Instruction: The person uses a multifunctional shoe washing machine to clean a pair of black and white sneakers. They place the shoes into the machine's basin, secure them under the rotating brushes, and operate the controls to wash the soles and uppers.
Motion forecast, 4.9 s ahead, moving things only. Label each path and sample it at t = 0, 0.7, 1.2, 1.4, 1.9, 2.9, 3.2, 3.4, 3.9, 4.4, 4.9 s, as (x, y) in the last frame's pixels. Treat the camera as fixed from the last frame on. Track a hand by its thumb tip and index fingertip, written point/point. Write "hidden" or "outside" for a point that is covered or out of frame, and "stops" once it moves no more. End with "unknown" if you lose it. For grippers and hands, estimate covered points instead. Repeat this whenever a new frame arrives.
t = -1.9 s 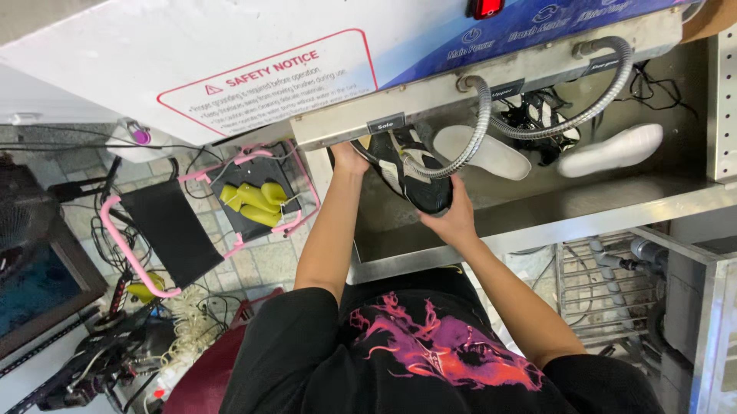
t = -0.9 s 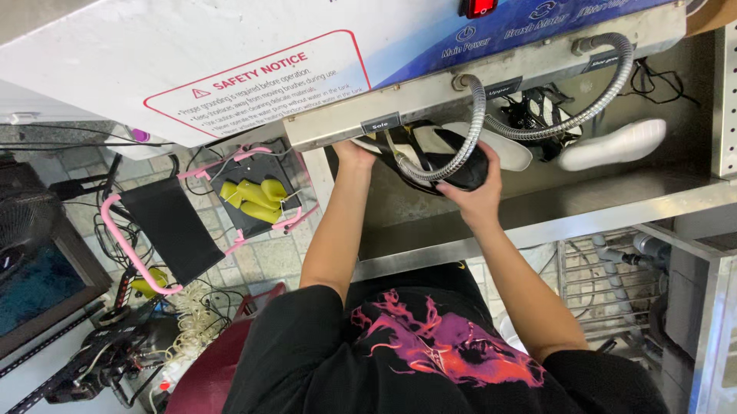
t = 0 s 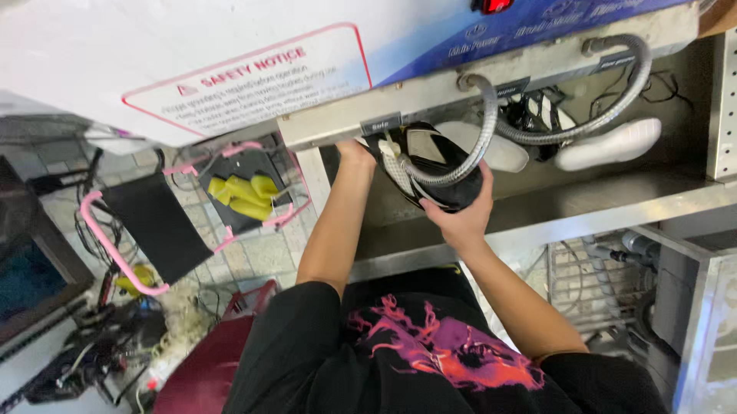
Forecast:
black and white sneaker: (426, 163) (431, 153) (429, 163) (417, 180) (407, 173) (387, 155) (385, 152) (383, 149) (377, 151) (394, 150) (393, 148)
left hand: (334, 110)/(359, 95) (352, 93)/(369, 82) (332, 110)/(362, 97) (340, 115)/(373, 103) (338, 119)/(355, 107) unknown
right hand: (421, 200)/(472, 151) (419, 184)/(473, 137) (417, 204)/(477, 164) (418, 237)/(473, 193) (417, 223)/(458, 186) (371, 194)/(421, 136) (370, 188)/(416, 137) (365, 167)/(409, 128) (372, 118)/(395, 116) (420, 90)/(415, 83) (418, 111)/(426, 116)

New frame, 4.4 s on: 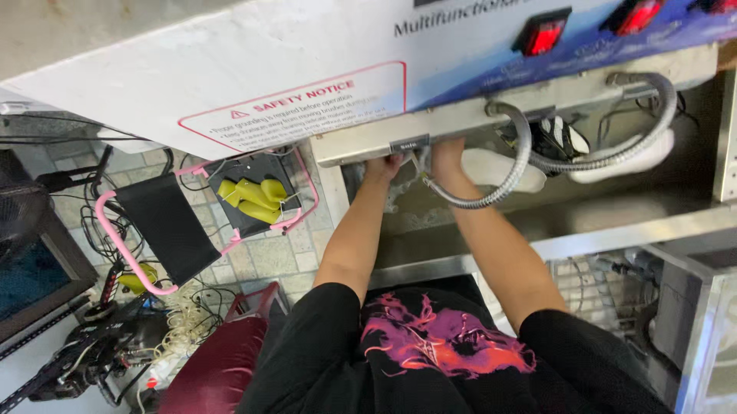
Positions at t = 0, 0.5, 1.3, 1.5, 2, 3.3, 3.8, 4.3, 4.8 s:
black and white sneaker: (409, 158) (407, 155) (437, 156) (442, 157) (417, 178) (402, 165) (398, 156) stops
left hand: (373, 114)/(392, 113) (402, 165)/(386, 147) (406, 191)/(404, 157) (410, 183)/(397, 153) (377, 98)/(403, 95) (348, 81)/(359, 70) (361, 110)/(381, 109) (377, 123)/(391, 123) (384, 123)/(391, 141)
right hand: (439, 102)/(433, 95) (434, 121)/(441, 126) (469, 114)/(454, 111) (481, 134)/(467, 124) (459, 189)/(431, 184) (437, 147)/(401, 148) (423, 124)/(394, 122) (415, 107)/(386, 109) (414, 108)/(389, 114)

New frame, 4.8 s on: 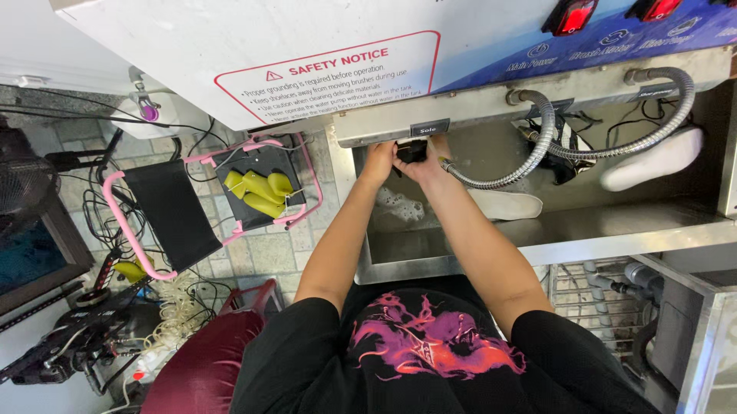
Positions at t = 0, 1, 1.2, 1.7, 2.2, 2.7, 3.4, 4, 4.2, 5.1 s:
black and white sneaker: (411, 151) (415, 148) (413, 155) (401, 170) (407, 169) (408, 180) (397, 188) (404, 187) (404, 183) (404, 179)
left hand: (396, 122)/(402, 141) (399, 138)/(403, 129) (392, 130)/(398, 125) (390, 112)/(396, 102) (395, 129)/(399, 123) (396, 123)/(401, 115) (389, 124)/(398, 115) (399, 147)/(402, 127) (400, 157)/(403, 127) (390, 128)/(399, 126)
right hand: (428, 107)/(403, 112) (437, 121)/(428, 125) (442, 133)/(433, 135) (440, 131)/(435, 125) (448, 145)/(441, 142) (416, 161)/(423, 169) (408, 158)/(409, 152) (412, 177)/(411, 165) (410, 183)/(409, 172) (436, 127)/(425, 121)

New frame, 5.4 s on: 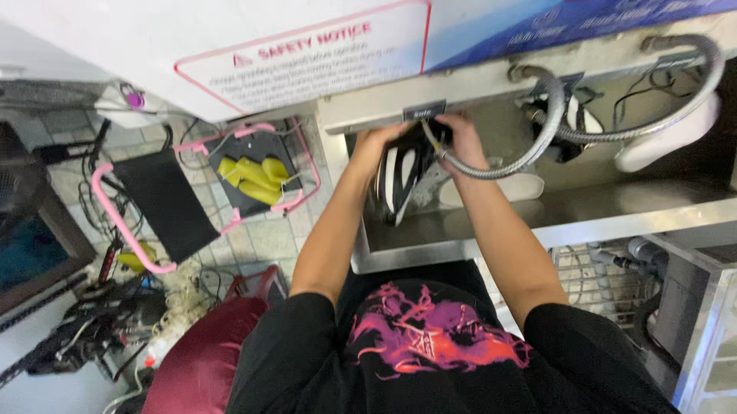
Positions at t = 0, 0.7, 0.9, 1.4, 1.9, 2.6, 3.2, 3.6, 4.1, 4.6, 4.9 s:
black and white sneaker: (403, 164) (412, 180) (408, 171) (415, 176) (412, 142) (433, 126) (442, 149) (452, 165) (434, 164) (420, 161) (422, 155)
left hand: (402, 129)/(410, 126) (407, 156)/(402, 125) (405, 133)/(397, 110) (409, 153)/(403, 118) (385, 117)/(396, 108) (372, 124)/(365, 105) (331, 108)/(359, 90) (364, 89)/(391, 80) (367, 98)/(380, 92) (386, 92)/(412, 90) (372, 84)/(398, 80)
right hand: (435, 111)/(428, 107) (439, 145)/(430, 126) (439, 121)/(430, 105) (441, 138)/(430, 121) (449, 92)/(439, 86) (481, 96)/(475, 82) (446, 160)/(446, 162) (440, 181)/(430, 190) (420, 224)/(410, 207) (452, 165)/(447, 144) (431, 192)/(454, 139)

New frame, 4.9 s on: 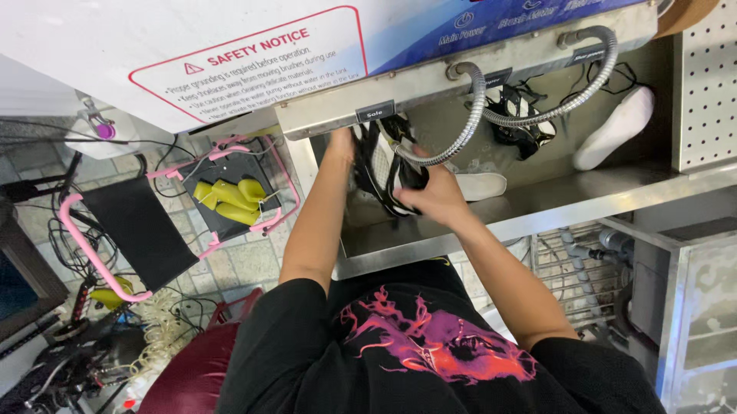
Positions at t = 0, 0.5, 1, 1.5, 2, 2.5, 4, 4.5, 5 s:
black and white sneaker: (388, 161) (380, 169) (392, 167) (404, 166) (398, 163) (388, 147) (369, 136) (373, 148) (374, 136)
left hand: (336, 99)/(361, 94) (316, 107)/(341, 94) (332, 95)/(351, 86) (328, 106)/(354, 94) (330, 100)/(349, 90) (315, 89)/(336, 75) (319, 100)/(343, 88) (338, 115)/(359, 108) (342, 118)/(359, 116)
right hand: (397, 193)/(414, 144) (384, 221)/(405, 175) (385, 215)/(429, 162) (405, 206)/(447, 160) (397, 200)/(440, 156) (374, 165)/(413, 124) (350, 128)/(372, 119) (402, 144)/(401, 139) (385, 115)/(378, 110)

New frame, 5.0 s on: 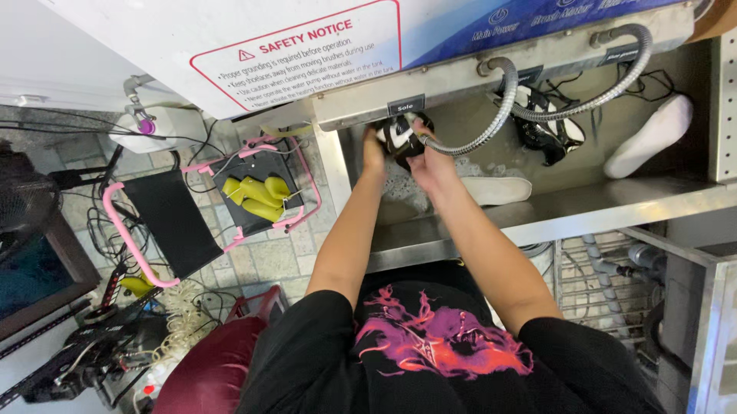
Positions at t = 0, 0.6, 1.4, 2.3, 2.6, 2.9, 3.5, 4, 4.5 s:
black and white sneaker: (403, 137) (395, 150) (396, 159) (405, 144) (408, 130) (420, 126) (435, 167) (441, 176) (404, 117)
left hand: (371, 120)/(388, 118) (382, 114)/(387, 109) (387, 116)/(388, 111) (388, 128)/(387, 114) (382, 124)/(385, 103) (392, 127)/(395, 104) (401, 206)/(405, 163) (413, 240)/(408, 191) (364, 113)/(380, 102)
right hand: (415, 115)/(409, 111) (418, 103)/(417, 108) (428, 111)/(421, 112) (430, 120)/(422, 118) (413, 127)/(405, 120) (414, 126)/(406, 124) (428, 223)/(423, 207) (447, 251)/(442, 239) (399, 129)/(396, 111)

